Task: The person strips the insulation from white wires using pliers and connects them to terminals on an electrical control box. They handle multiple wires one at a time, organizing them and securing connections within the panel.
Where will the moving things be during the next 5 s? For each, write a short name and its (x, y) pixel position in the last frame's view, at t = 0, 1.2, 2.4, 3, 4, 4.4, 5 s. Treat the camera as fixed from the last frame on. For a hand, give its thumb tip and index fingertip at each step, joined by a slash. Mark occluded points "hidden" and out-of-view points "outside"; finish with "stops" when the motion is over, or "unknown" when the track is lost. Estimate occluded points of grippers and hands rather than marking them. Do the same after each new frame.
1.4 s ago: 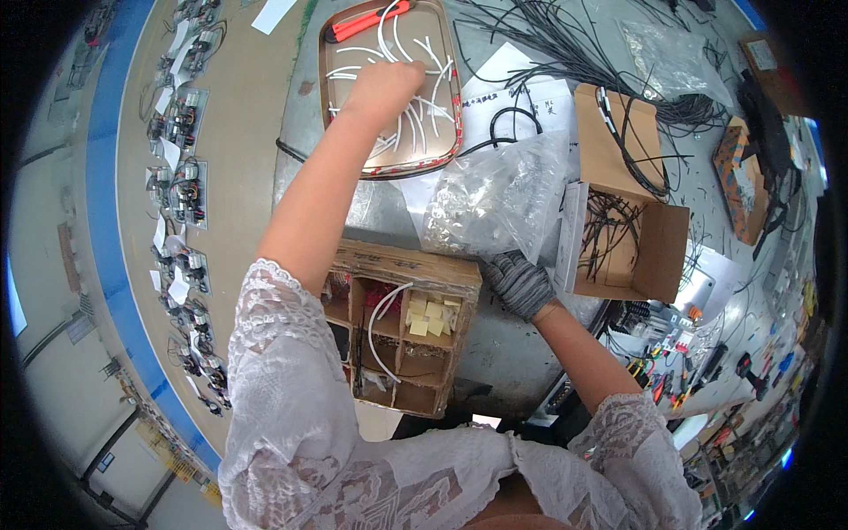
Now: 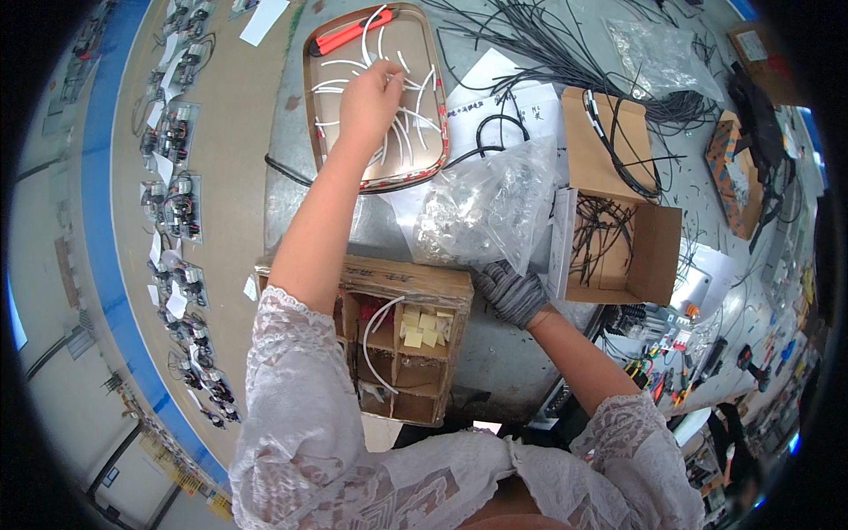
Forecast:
pile of white tubes: (401, 103) (391, 108) (362, 89) (399, 116) (403, 110) (386, 103) (387, 105)
left hand: (400, 80)/(398, 72) (385, 72)/(378, 70) (432, 82)/(429, 65) (416, 86)/(412, 82) (402, 94)/(398, 90) (373, 90)/(374, 82) (353, 113)/(370, 84)

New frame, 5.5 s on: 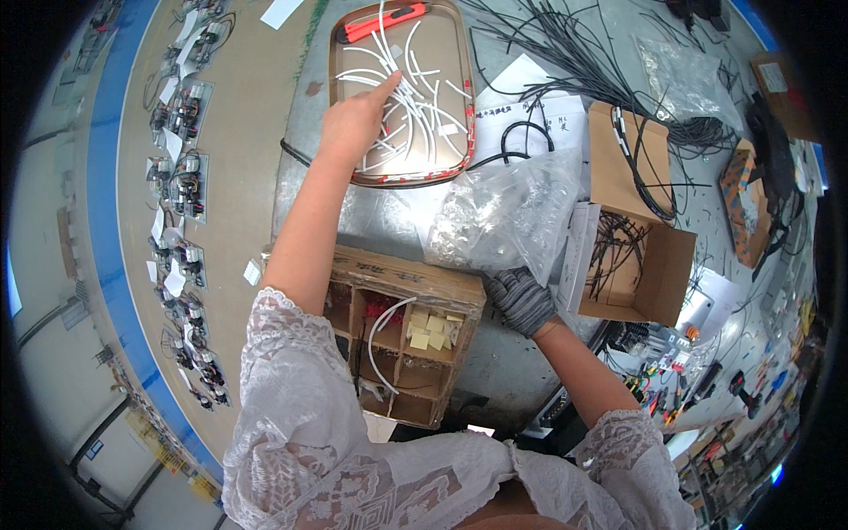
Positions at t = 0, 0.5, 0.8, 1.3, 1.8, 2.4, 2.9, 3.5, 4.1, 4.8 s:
left hand: (376, 108)/(397, 79) (359, 63)/(368, 49) (353, 69)/(366, 50) (355, 82)/(369, 59) (382, 130)/(403, 101) (394, 154)/(416, 128) (382, 152)/(391, 123) (382, 136)/(394, 109) (380, 142)/(392, 113) (361, 155)/(373, 127)

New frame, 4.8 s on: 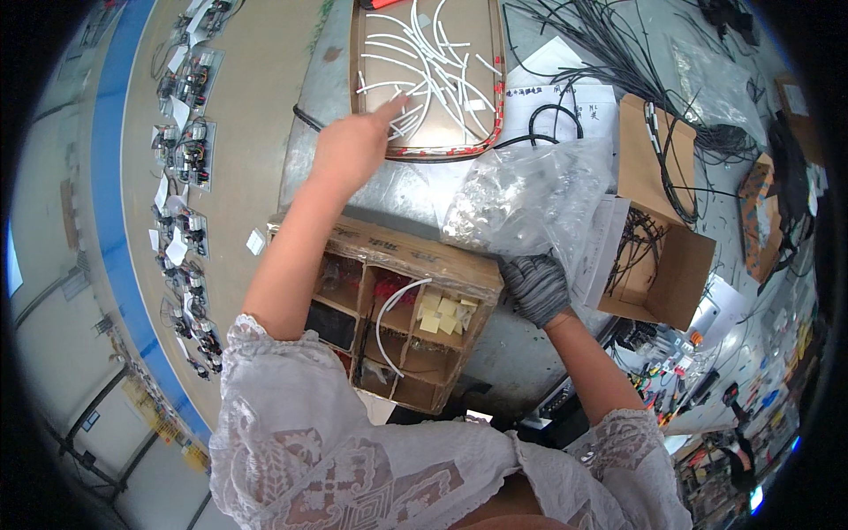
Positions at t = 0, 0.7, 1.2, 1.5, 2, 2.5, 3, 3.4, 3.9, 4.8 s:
left hand: (379, 126)/(394, 97) (371, 140)/(380, 116) (374, 140)/(394, 110) (383, 144)/(403, 112) (400, 139)/(409, 109) (358, 131)/(358, 121) (401, 143)/(402, 137) (411, 146)/(401, 138) (403, 143)/(395, 136) (441, 137)/(434, 133)

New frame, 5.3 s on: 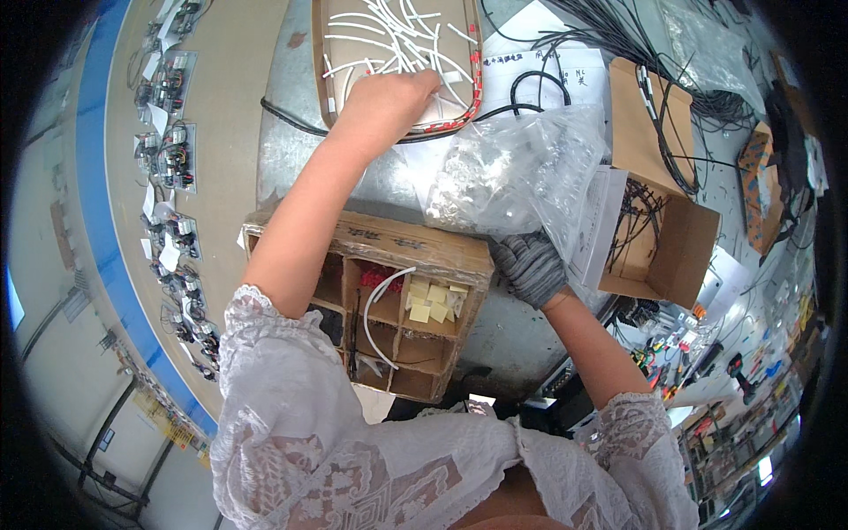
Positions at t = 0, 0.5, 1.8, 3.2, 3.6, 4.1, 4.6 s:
white marker tube: hidden hidden hidden (457, 398) (455, 400) (474, 400) (439, 432)
short black wire with white sleeves: hidden hidden hidden (518, 411) (519, 414) (509, 427) (498, 440)
pile of white tubes: (401, 45) (401, 45) (394, 68) stops
left hand: (426, 96)/(424, 90) (417, 92)/(415, 87) (547, 408)/(545, 407) (491, 426)/(497, 421) (491, 424)/(496, 421) (501, 428)/(503, 424) (467, 442)/(460, 442)
right hand: (499, 259)/(495, 240) (504, 258)/(494, 237) (575, 389)/(576, 384) (528, 421)/(525, 414) (525, 420)/(523, 414) (508, 428)/(513, 417) (497, 447)/(499, 443)

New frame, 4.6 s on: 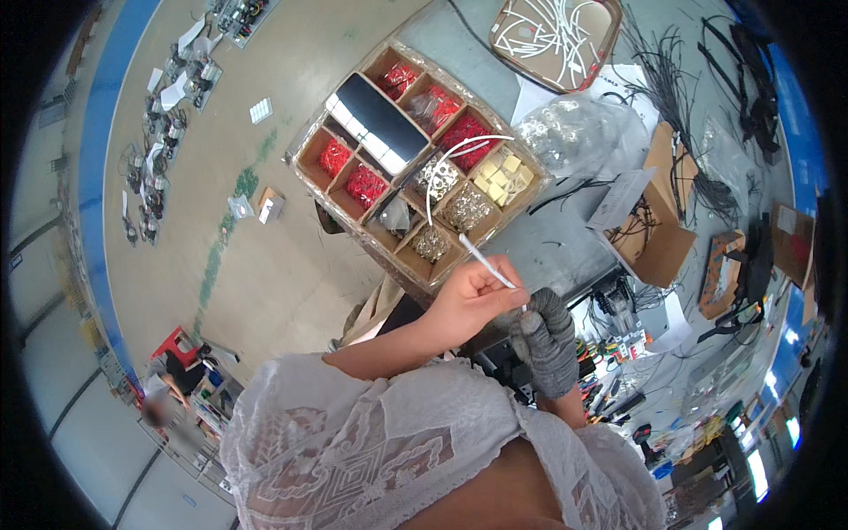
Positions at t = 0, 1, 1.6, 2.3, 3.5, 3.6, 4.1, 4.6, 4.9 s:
white marker tube: (489, 266) (556, 326) (567, 343) (567, 337) (628, 89) (621, 63) hidden hidden hidden
short black wire with white sleeves: (523, 309) (585, 359) (587, 369) (588, 381) (590, 374) (591, 372) (607, 374) (580, 410) (571, 411)
left hand: (512, 285)/(507, 282) (585, 360)/(581, 347) (590, 366)/(582, 357) (585, 369)/(582, 359) (635, 159)/(628, 173) (620, 97)/(614, 117) (606, 291)/(603, 282) (588, 404)/(580, 401) (574, 414)/(568, 407)
right hand: (524, 313)/(519, 317) (585, 373)/(587, 358) (586, 385)/(594, 377) (587, 391)/(603, 376) (609, 369)/(596, 366) (600, 375)/(587, 372) (614, 379)/(602, 372) (581, 417)/(573, 414) (568, 422)/(561, 416)

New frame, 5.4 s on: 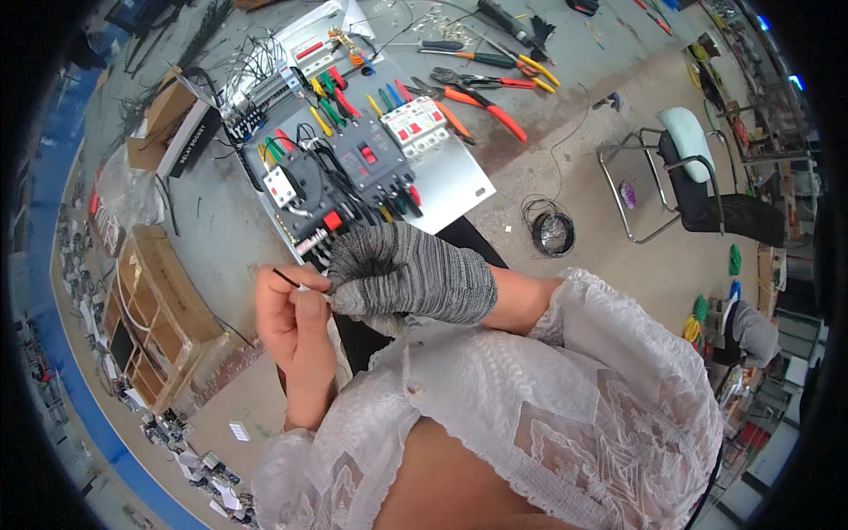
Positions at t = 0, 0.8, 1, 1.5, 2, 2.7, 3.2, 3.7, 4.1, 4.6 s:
short black wire with white sleeves: (305, 289) (388, 321) (396, 295) (406, 278) (387, 270) (424, 297) (420, 338) (419, 344) (416, 345) (399, 343)
orange-handled wire stripper: (473, 97) (473, 97) (473, 97) (455, 87) (465, 74) (546, 132) (553, 141) (429, 209) (421, 199) (362, 254)
left hand: (312, 289)/(311, 291) (359, 307)/(376, 315) (368, 283)/(385, 290) (381, 266)/(396, 272) (358, 260)/(378, 268) (401, 273)/(418, 286) (399, 305)/(413, 326) (402, 309)/(416, 320) (403, 302)/(411, 304) (356, 296)/(353, 279)
right hand: (339, 303)/(342, 299) (534, 104)/(537, 89) (548, 73)/(548, 61) (470, 107)/(468, 96) (458, 95)/(464, 89) (599, 163)/(551, 83) (542, 189)/(501, 110) (411, 273)/(398, 236) (410, 259)/(389, 226) (394, 256)/(343, 236)

